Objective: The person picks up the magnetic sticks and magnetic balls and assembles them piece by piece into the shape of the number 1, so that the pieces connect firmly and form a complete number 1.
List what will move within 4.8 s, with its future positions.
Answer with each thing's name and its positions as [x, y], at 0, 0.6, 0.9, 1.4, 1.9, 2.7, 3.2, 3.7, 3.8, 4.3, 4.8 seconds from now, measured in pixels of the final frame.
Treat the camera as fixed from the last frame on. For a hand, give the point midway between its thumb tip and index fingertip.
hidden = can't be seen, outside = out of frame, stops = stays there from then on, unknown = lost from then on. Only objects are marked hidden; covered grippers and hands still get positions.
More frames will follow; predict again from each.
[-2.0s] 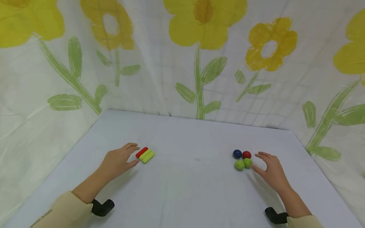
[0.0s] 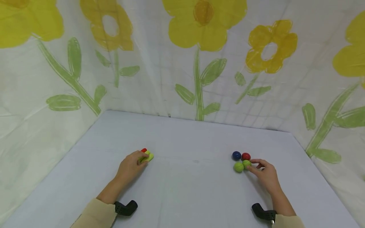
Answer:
yellow-green magnetic stick: [148, 159] [148, 161] [149, 161] [149, 163] [150, 164] [162, 161] [180, 158] [187, 158] [188, 158] [195, 160] [197, 161]
left hand: [145, 161] [146, 163] [146, 163] [146, 165] [146, 167] [160, 162] [177, 159] [184, 157] [185, 158] [191, 161] [193, 162]
right hand: [246, 164] [246, 165] [247, 165] [247, 166] [247, 167] [248, 165] [248, 164] [249, 163] [249, 163] [249, 163] [247, 156]

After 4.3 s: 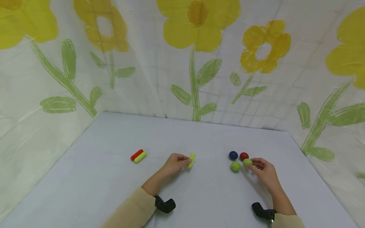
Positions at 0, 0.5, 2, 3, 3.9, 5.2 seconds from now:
green magnetic ball: [248, 163] [244, 157] [212, 147] [196, 148] [195, 151] [194, 155]
right hand: [246, 162] [243, 156] [210, 144] [194, 145] [194, 148] [195, 151]

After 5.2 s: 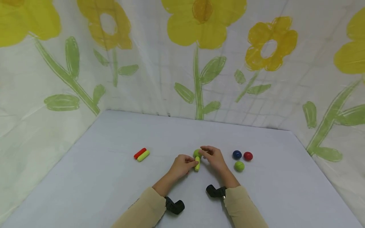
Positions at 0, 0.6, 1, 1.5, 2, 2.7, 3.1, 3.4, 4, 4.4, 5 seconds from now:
right hand: [198, 150] [201, 155] [201, 158] [206, 170] [210, 174] [222, 170] [232, 166] [241, 164] [239, 167] [231, 167] [231, 169]

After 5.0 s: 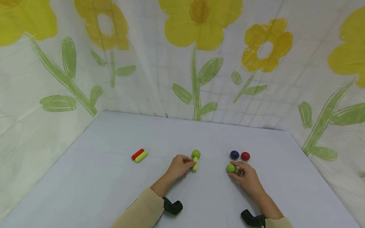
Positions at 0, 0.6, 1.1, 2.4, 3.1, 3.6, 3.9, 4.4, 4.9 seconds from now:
green magnetic ball: [231, 168] [227, 169] [212, 173] [196, 174] stops
left hand: [192, 163] [193, 163] [193, 163] [193, 163] [193, 162] [193, 163] [189, 164] [175, 161] [150, 147]
right hand: [228, 169] [224, 170] [210, 174] [194, 175] stops

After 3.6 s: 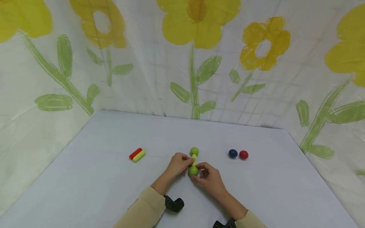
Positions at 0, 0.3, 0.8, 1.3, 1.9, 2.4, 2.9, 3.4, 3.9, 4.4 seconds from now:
yellow-green magnetic stick: [139, 156] [139, 156] [139, 156] [140, 156] [140, 155] [141, 156] [143, 156] [144, 157] [154, 159] [168, 166]
left hand: [191, 162] [187, 163] [173, 160] [148, 147] [140, 154] [140, 156] [142, 158] [143, 158] [154, 159] [167, 166]

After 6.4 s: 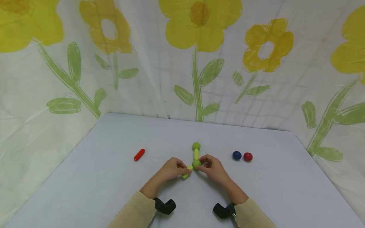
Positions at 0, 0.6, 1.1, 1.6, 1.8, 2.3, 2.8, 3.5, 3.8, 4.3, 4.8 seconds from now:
yellow-green magnetic stick: [188, 172] [189, 172] [189, 172] [195, 175] stops
left hand: [187, 172] [187, 173] [188, 173] [192, 176] stops
right hand: [195, 164] [195, 164] [195, 164] [195, 164] [195, 164] [195, 164] [195, 164] [195, 164] [195, 163] [202, 159] [215, 154]

